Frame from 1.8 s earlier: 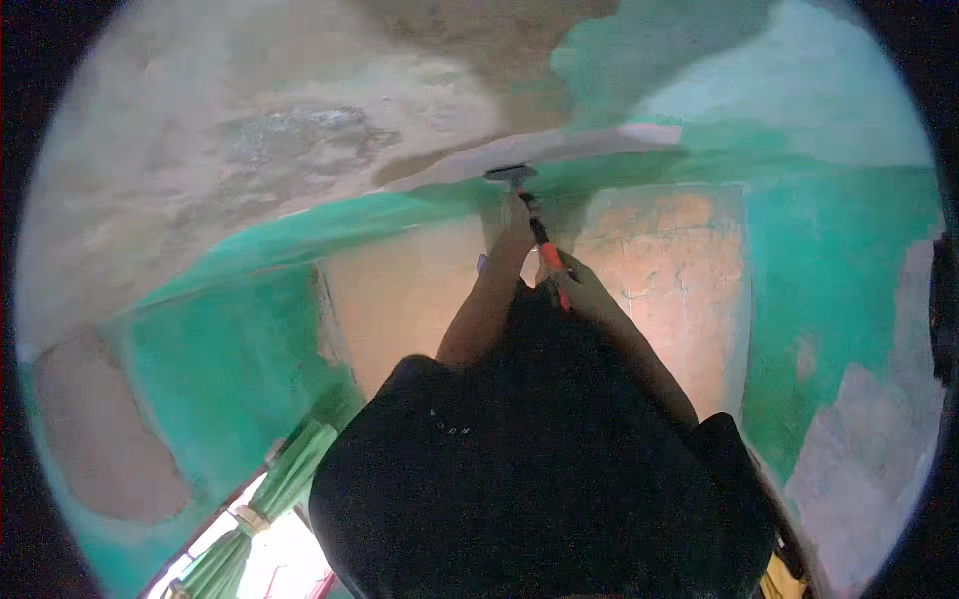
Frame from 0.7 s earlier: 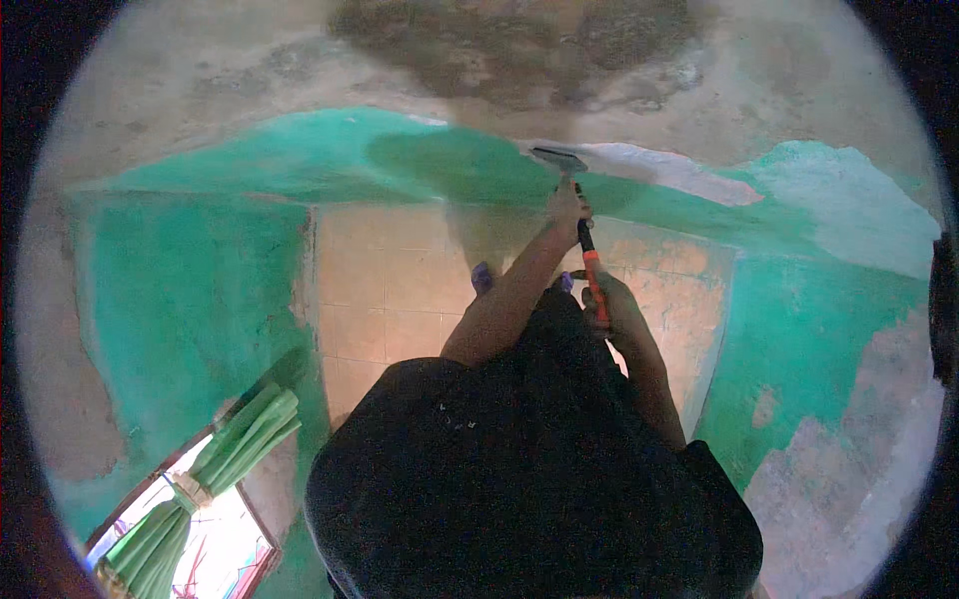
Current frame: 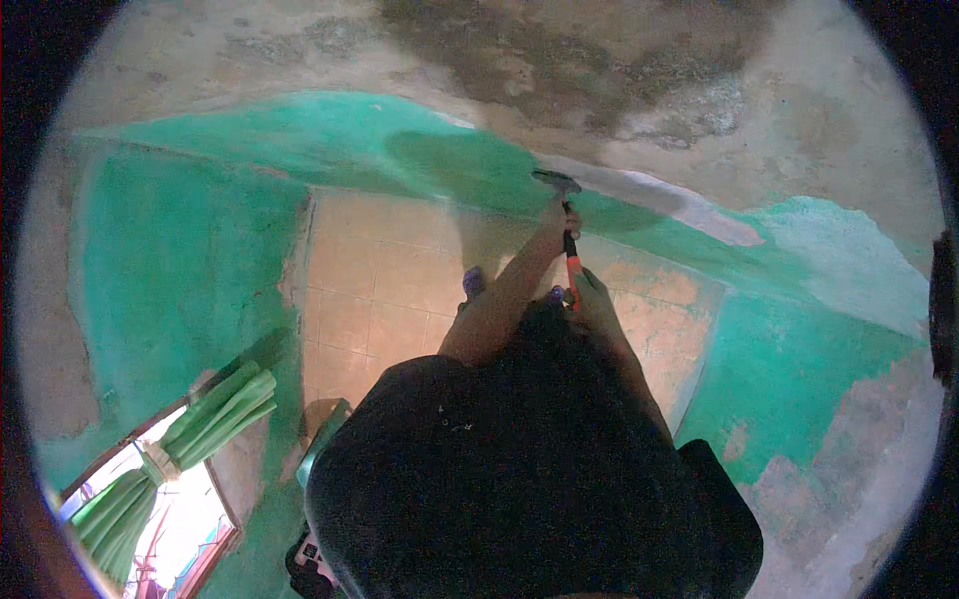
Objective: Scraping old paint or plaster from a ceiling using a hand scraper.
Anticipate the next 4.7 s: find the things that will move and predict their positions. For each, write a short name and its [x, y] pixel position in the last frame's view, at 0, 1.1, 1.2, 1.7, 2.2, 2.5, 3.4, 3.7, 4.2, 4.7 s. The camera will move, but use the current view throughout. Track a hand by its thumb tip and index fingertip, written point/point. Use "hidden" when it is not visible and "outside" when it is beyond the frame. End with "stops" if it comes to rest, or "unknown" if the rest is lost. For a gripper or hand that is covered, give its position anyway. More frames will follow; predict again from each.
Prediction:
orange and black hand scraper: [571, 246] [560, 243] [566, 248] [558, 247] [550, 245] [551, 248] [524, 242] [538, 250] [559, 250] [576, 243]
left hand: [564, 196]/[570, 208] [552, 191]/[559, 204] [562, 193]/[566, 206] [548, 188]/[555, 202] [549, 192]/[555, 206] [545, 191]/[554, 207] [528, 223]/[534, 232] [558, 234]/[558, 239] [561, 270]/[568, 275] [591, 265]/[592, 266]
right hand: [579, 274]/[570, 276] [562, 259]/[552, 267] [568, 262]/[558, 270] [556, 258]/[552, 262] [555, 266]/[548, 274] [555, 267]/[548, 275] [560, 258]/[554, 267] [556, 203]/[545, 211] [566, 198]/[554, 208] [577, 197]/[563, 206]

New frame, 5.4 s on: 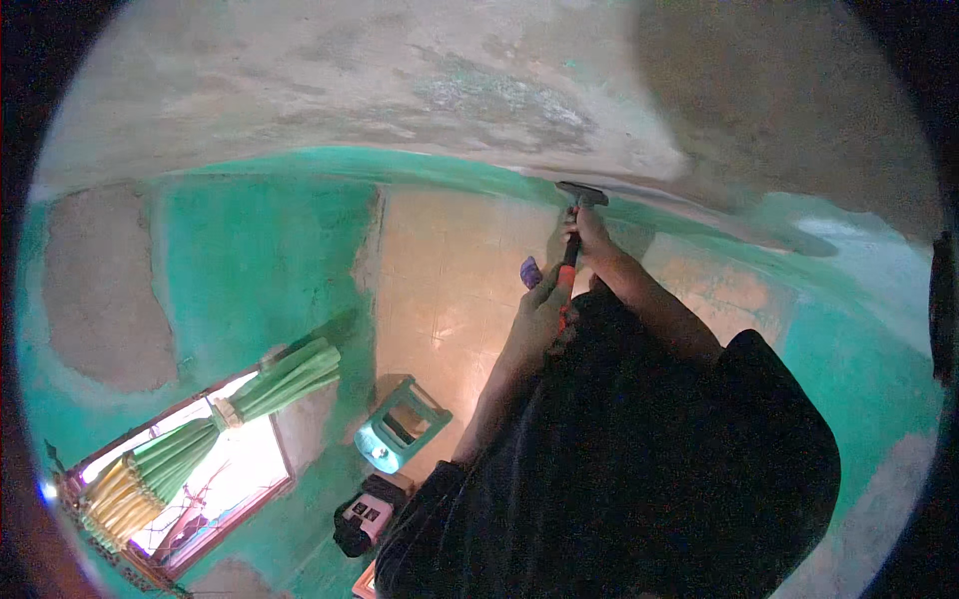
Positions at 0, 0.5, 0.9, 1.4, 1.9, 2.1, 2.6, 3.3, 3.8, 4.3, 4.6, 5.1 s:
orange and black hand scraper: [572, 252] [571, 250] [570, 251] [566, 253] [563, 250] [558, 246] [550, 243] [541, 247] [533, 247] [519, 250] [515, 254] [509, 250]
left hand: [567, 276]/[571, 268] [564, 273]/[573, 269] [563, 280]/[572, 277] [555, 282]/[566, 288] [551, 275]/[560, 275] [546, 277]/[553, 268] [533, 274]/[544, 275] [520, 272]/[534, 271] [515, 276]/[526, 273] [499, 281]/[514, 281] [493, 291]/[507, 286] [487, 289]/[499, 281]
right hand: [579, 196]/[571, 210] [580, 193]/[574, 208] [582, 198]/[572, 212] [581, 196]/[569, 211] [572, 192]/[564, 206] [568, 197]/[562, 212] [565, 192]/[556, 205] [555, 192]/[544, 205] [544, 189]/[537, 205] [535, 186]/[527, 205] [529, 184]/[521, 203] [526, 187]/[522, 200]

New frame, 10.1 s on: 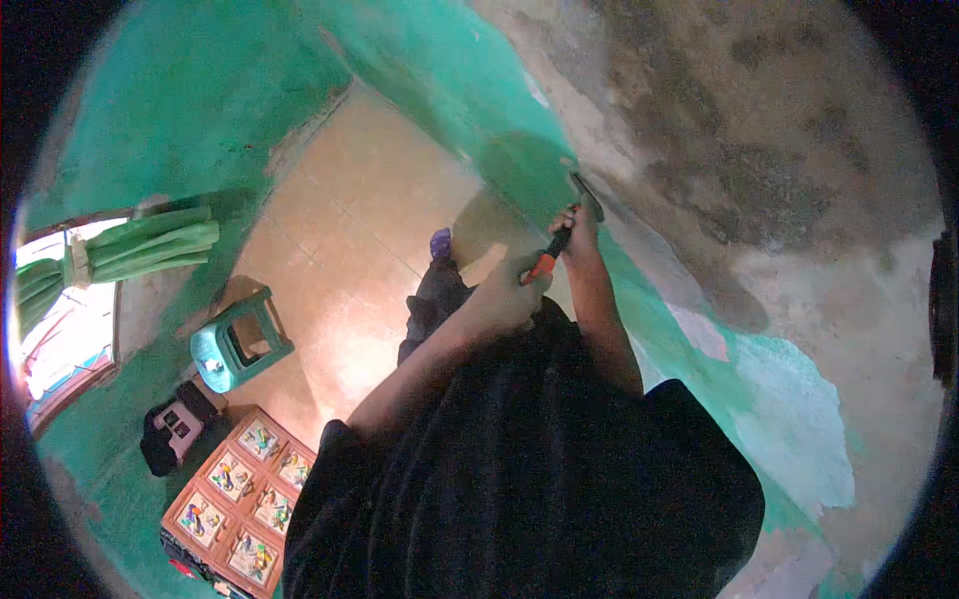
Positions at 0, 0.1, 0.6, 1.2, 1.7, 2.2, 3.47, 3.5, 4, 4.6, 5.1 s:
orange and black hand scraper: [557, 243] [561, 246] [558, 245] [561, 253] [554, 241] [550, 233] [543, 226] [544, 226] [543, 230] [558, 240] [553, 239]
left hand: [554, 278]/[553, 269] [553, 278]/[553, 269] [546, 282]/[547, 272] [548, 288]/[549, 276] [546, 274]/[545, 264] [539, 269]/[540, 257] [536, 262]/[534, 253] [535, 264]/[533, 254] [536, 257]/[530, 252] [549, 272]/[549, 261] [551, 275]/[549, 264]
right hand: [588, 200]/[573, 207] [587, 200]/[572, 206] [590, 197]/[574, 205] [591, 201]/[576, 208] [584, 192]/[568, 202] [574, 187]/[563, 194] [565, 186]/[556, 194] [566, 187]/[556, 195] [569, 189]/[555, 198] [574, 198]/[566, 205] [570, 199]/[564, 206]

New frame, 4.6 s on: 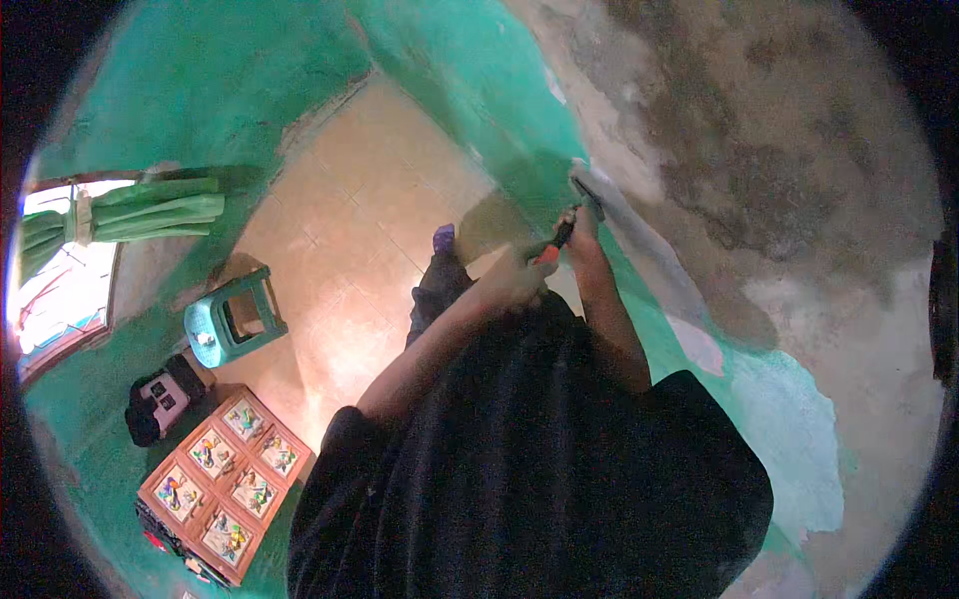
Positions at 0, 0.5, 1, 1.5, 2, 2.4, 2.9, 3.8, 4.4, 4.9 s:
left hand: [549, 264]/[549, 255] [551, 268]/[550, 258] [547, 262]/[544, 256] [546, 257]/[542, 252] [549, 265]/[547, 256] [553, 276]/[549, 261] [553, 272]/[543, 279] [555, 283]/[553, 277] [538, 275]/[533, 268] [544, 272]/[541, 259]

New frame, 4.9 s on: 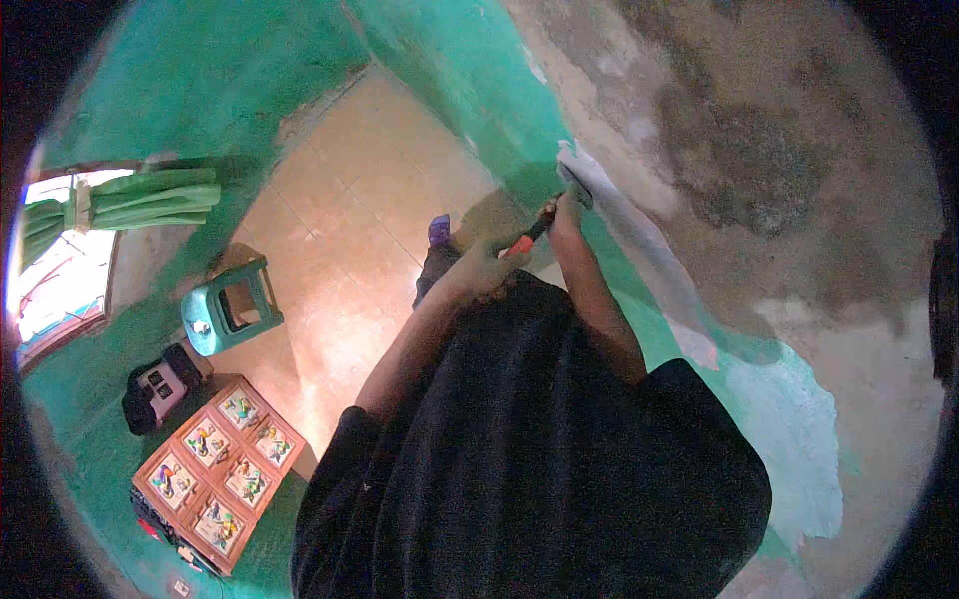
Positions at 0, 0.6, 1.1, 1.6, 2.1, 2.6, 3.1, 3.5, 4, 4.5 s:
left hand: [530, 256]/[528, 244] [531, 262]/[533, 251] [539, 264]/[537, 254] [538, 259]/[539, 247] [528, 248]/[524, 242] [526, 249]/[524, 246] [518, 243]/[515, 243] [527, 244]/[526, 239] [538, 264]/[537, 246] [549, 267]/[546, 262]

